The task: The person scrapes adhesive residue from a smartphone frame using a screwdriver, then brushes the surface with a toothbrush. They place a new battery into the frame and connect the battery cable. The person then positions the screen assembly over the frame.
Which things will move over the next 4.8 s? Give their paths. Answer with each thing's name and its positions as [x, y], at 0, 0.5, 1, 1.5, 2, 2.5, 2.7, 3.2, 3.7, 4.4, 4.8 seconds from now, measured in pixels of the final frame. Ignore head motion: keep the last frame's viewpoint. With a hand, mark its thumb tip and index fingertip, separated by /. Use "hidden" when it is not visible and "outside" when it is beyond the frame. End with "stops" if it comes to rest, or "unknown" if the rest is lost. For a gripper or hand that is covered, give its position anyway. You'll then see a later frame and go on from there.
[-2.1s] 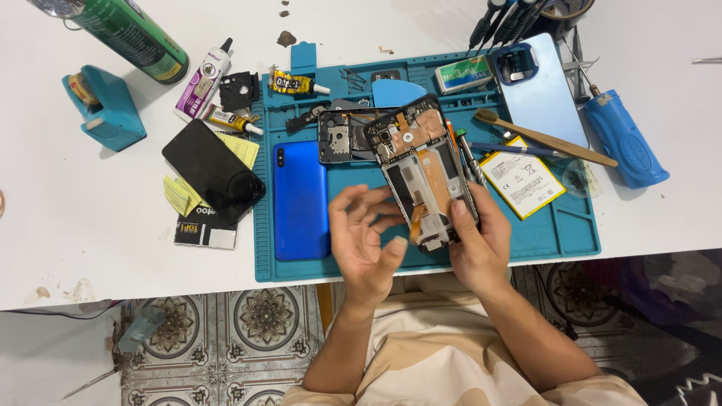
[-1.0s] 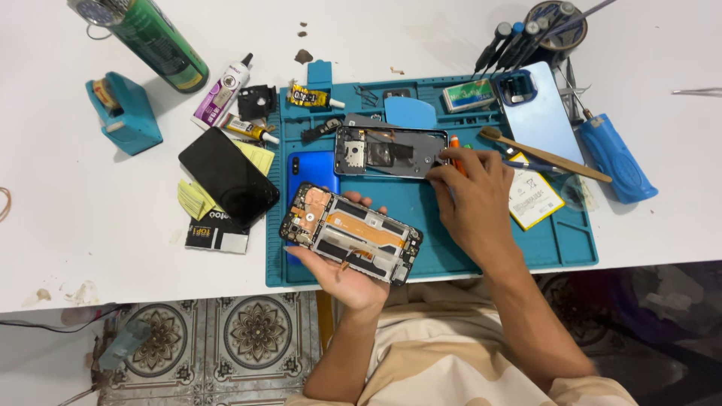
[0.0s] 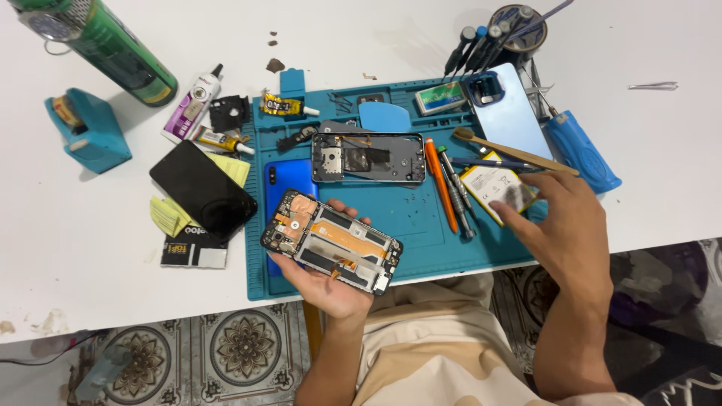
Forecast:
phone chassis with exposed circuit board: [332, 242] [337, 240] [345, 238] [355, 238] [366, 233] [368, 231] [373, 230] [376, 228] [374, 227] [376, 233] [378, 232]
white battery with yellow edges: [498, 188] [541, 184] [599, 192] [467, 213] [468, 286] [410, 282] [411, 280] [417, 292] [417, 294] [432, 284] [426, 295]
left hand: [271, 258]/[306, 202] [277, 252]/[314, 198] [297, 244]/[333, 195] [355, 253]/[346, 194] [360, 232]/[364, 192] [372, 245]/[376, 196] [379, 246]/[377, 192] [381, 238]/[379, 196] [379, 244]/[374, 192] [383, 248]/[374, 193] [386, 246]/[380, 195]
right hand: [496, 208]/[520, 178] [557, 183]/[573, 161] [640, 190]/[660, 160] [494, 208]/[491, 182] [452, 253]/[431, 232] [393, 258]/[363, 225] [397, 256]/[365, 222] [400, 257]/[370, 216] [391, 261]/[371, 219] [398, 254]/[369, 222] [400, 264]/[373, 226]

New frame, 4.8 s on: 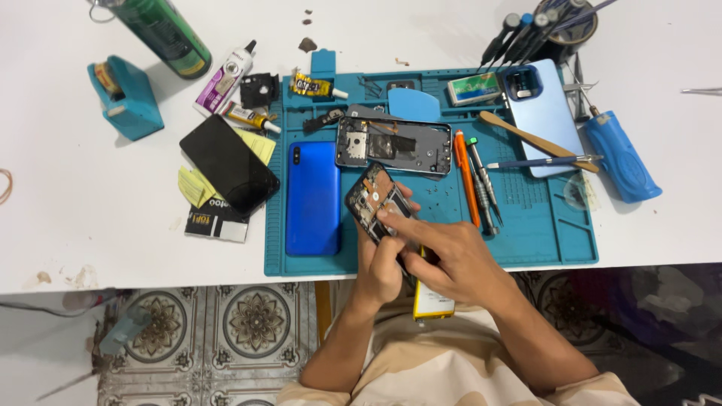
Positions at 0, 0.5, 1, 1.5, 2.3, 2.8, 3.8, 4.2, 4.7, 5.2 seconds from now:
white battery with yellow edges: [433, 291] [444, 293] [457, 321] [454, 236] [447, 244] [410, 246] [396, 246] [403, 250] [407, 251] [412, 250]
left hand: [397, 238]/[396, 185] [390, 240]/[400, 190] [389, 229]/[389, 183] [389, 248]/[385, 186] [383, 257]/[382, 182] [384, 258]/[387, 185] [389, 230]/[386, 187] [398, 243]/[401, 194] [407, 243]/[394, 189] [411, 236]/[405, 193]
right hand: [410, 258]/[385, 217] [412, 254]/[392, 214] [410, 302]/[397, 252] [472, 209]/[456, 201] [457, 249]/[468, 230] [424, 247]/[445, 240] [408, 261]/[423, 235] [424, 234]/[427, 225] [428, 232]/[432, 226] [434, 227]/[439, 223]

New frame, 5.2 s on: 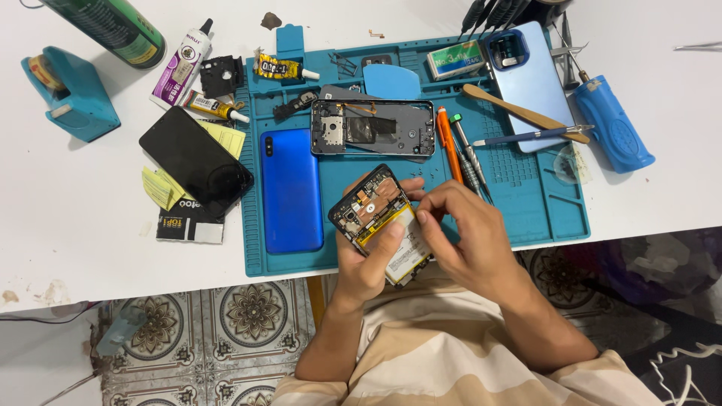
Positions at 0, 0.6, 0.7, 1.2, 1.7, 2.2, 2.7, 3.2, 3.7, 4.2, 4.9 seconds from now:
phone chassis with exposed circuit board: [384, 223] [389, 222] [385, 221] [376, 217] [357, 219] [362, 226] [364, 229] [361, 227] [363, 229] [358, 229] [327, 232]
white battery with yellow edges: [399, 241] [405, 240] [401, 238] [392, 233] [375, 235] [376, 242] [377, 245] [375, 242] [377, 242] [374, 242] [348, 240]
left hand: [398, 226]/[388, 180] [402, 221]/[409, 190] [397, 219]/[403, 183] [384, 210]/[380, 170] [372, 234]/[351, 156] [378, 255]/[355, 167] [378, 265]/[361, 177] [375, 260]/[360, 164] [379, 261]/[363, 171] [376, 256]/[355, 168] [328, 245]/[299, 173]
right hand: [422, 215]/[427, 210] [428, 215]/[434, 208] [425, 216]/[430, 206] [410, 235]/[419, 215] [393, 234]/[401, 180] [386, 230]/[370, 196] [383, 230]/[368, 197] [379, 239]/[371, 205] [387, 237]/[359, 228] [383, 253]/[383, 211] [375, 288]/[372, 237]

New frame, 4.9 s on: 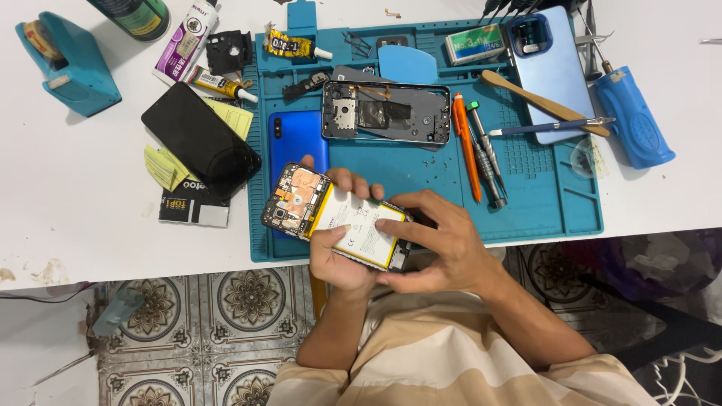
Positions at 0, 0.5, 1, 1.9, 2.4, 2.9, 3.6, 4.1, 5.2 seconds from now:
phone chassis with exposed circuit board: [336, 218] [344, 215] [407, 225] [429, 214] [430, 210] [428, 210] [453, 204] [427, 200] [413, 215]
white battery with yellow edges: [358, 227] [365, 224] [422, 224] [440, 212] [441, 210] [440, 210] [460, 214] hidden [425, 215]
left hand: [338, 230]/[310, 156] [354, 223]/[313, 150] [395, 276]/[329, 169] [404, 251]/[378, 188] [431, 239]/[413, 195] [432, 239]/[404, 174] [415, 206]/[345, 153] [423, 228]/[360, 151] [390, 238]/[350, 190]
right hand: [383, 276]/[383, 224] [386, 273]/[391, 224] [453, 262]/[443, 215] [466, 246]/[461, 193] [470, 238]/[473, 195] [457, 247]/[467, 174] [487, 217]/[495, 202] [465, 221]/[481, 205] [433, 239]/[447, 180]

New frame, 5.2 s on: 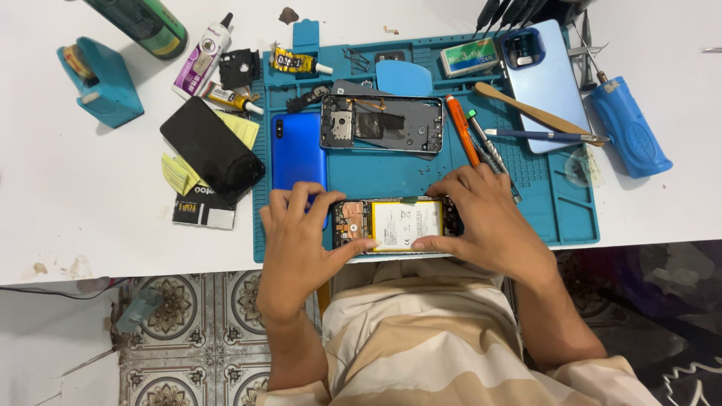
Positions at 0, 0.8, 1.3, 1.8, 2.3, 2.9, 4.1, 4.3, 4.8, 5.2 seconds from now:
phone chassis with exposed circuit board: [396, 226] [405, 223] [397, 215] [399, 210] stops
white battery with yellow edges: [407, 226] [414, 225] [407, 214] [410, 208] stops
phone housing frame with silver rim: [381, 124] [381, 124] [381, 124] [381, 124] [381, 124] [385, 122] [387, 263] [399, 272] [412, 276] [407, 281]
left hand: [375, 246]/[339, 201] [362, 214]/[346, 185] [390, 241]/[355, 179] [398, 242]/[356, 176] [401, 240]/[364, 199] [375, 216]/[338, 188] [343, 253]/[343, 242] [349, 253]/[355, 249] [356, 261]/[363, 258] [363, 264]/[356, 260]
right hand: [417, 249]/[432, 193] [432, 220]/[431, 192] [421, 214]/[423, 184] [445, 224]/[453, 186] [448, 176]/[449, 146] [451, 153]/[455, 147] [445, 274]/[437, 252] [408, 274]/[398, 238] [398, 261]/[383, 245] [388, 245]/[376, 233]

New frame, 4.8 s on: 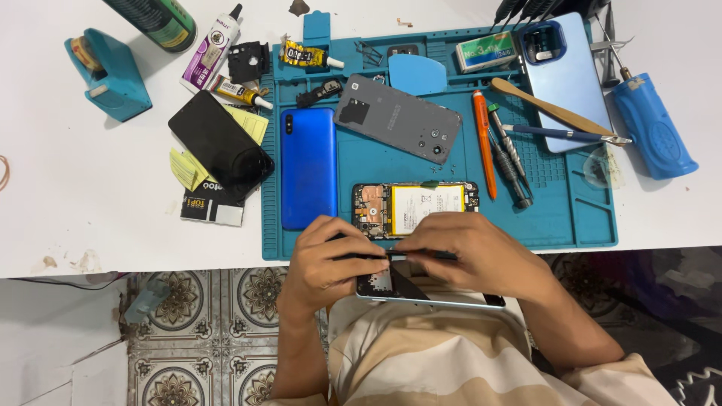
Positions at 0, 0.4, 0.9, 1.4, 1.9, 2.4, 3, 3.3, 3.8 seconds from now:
left hand: [376, 263]/[385, 261] [383, 267]/[376, 263] [377, 266]/[373, 262] [381, 260]/[374, 259] [386, 264]/[372, 261] [389, 265]/[376, 258] [384, 257]/[377, 250] stops
right hand: [419, 265]/[404, 247] [409, 248]/[396, 235] [406, 252]/[406, 234] [417, 264]/[409, 249] [413, 244]/[398, 233] [416, 244]/[407, 233] [411, 240]/[395, 231] [415, 243]/[392, 227] [423, 250]/[390, 225]

